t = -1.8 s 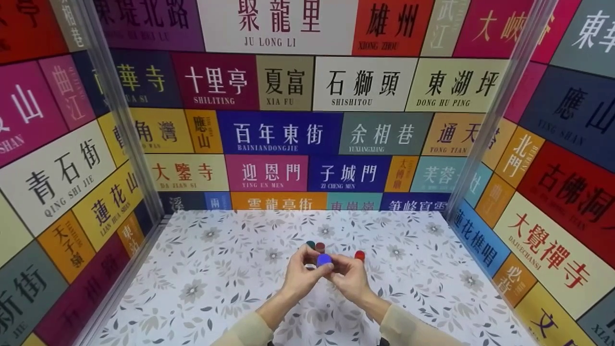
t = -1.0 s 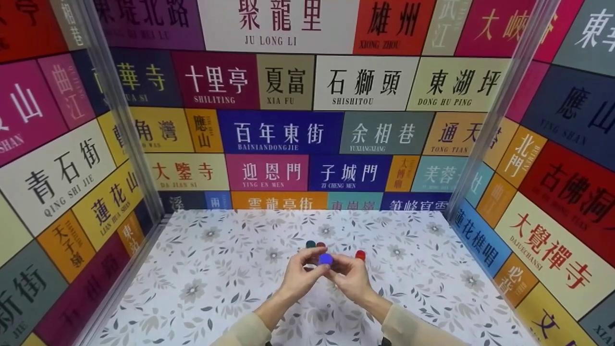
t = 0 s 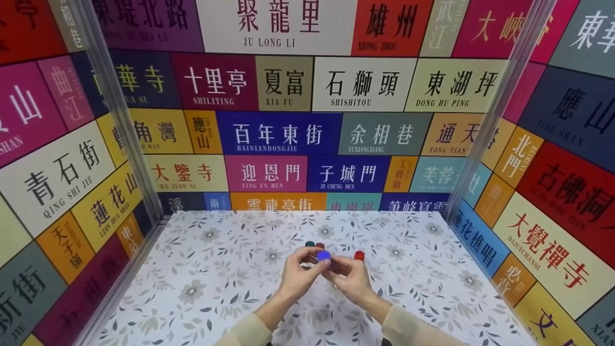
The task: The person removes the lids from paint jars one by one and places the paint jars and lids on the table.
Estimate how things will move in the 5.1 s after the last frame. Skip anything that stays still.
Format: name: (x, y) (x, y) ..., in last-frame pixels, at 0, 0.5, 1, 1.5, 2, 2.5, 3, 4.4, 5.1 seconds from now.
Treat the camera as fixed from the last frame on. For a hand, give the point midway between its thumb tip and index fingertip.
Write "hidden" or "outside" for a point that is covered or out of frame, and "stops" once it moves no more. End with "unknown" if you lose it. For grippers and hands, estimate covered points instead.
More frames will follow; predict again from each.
blue paint jar: (328, 261) (331, 261) (336, 257) (343, 253) (351, 252) (352, 250) (348, 252) stops
blue jar lid: (324, 256) (319, 255) (320, 260) (329, 270) (334, 275) (341, 278) (343, 279) stops
left hand: (333, 251) (329, 250) (330, 256) (338, 266) (343, 271) (349, 275) stops
right hand: (328, 260) (332, 258) (338, 253) (346, 249) (353, 247) (354, 246) (351, 248) stops

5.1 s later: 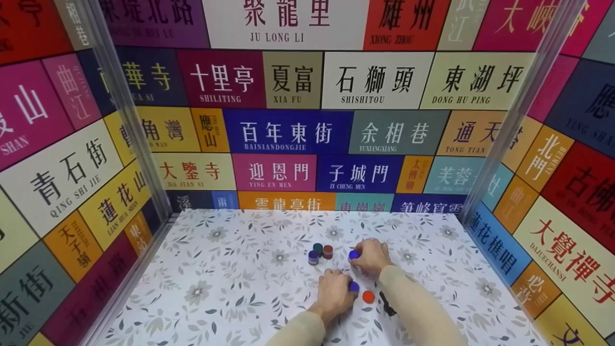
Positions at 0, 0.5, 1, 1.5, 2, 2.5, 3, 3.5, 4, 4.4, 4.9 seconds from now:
left hand: (359, 283) (361, 284) (359, 282) (353, 278) (341, 274) (321, 269) (311, 270) stops
right hand: (359, 252) (358, 252) (358, 250) (355, 243) (342, 243) (332, 249) (326, 251) (322, 256) stops

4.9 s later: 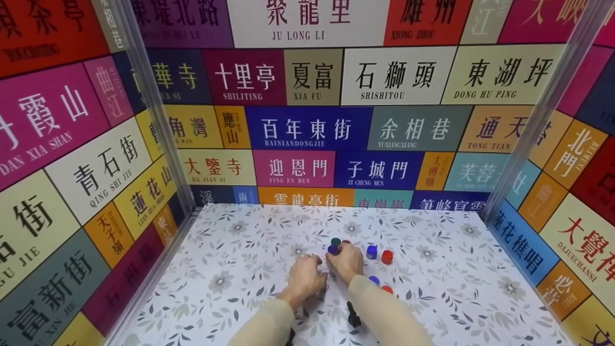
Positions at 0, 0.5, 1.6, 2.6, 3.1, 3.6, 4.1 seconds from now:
purple paint jar: (333, 254) (336, 253) (336, 253) (340, 261) stops
purple jar lid: (333, 249) (336, 249) (335, 248) (337, 256) stops
left hand: (328, 264) (328, 261) (331, 250) (348, 252) (351, 258) stops
right hand: (338, 248) (340, 248) (340, 245) (343, 257) stops

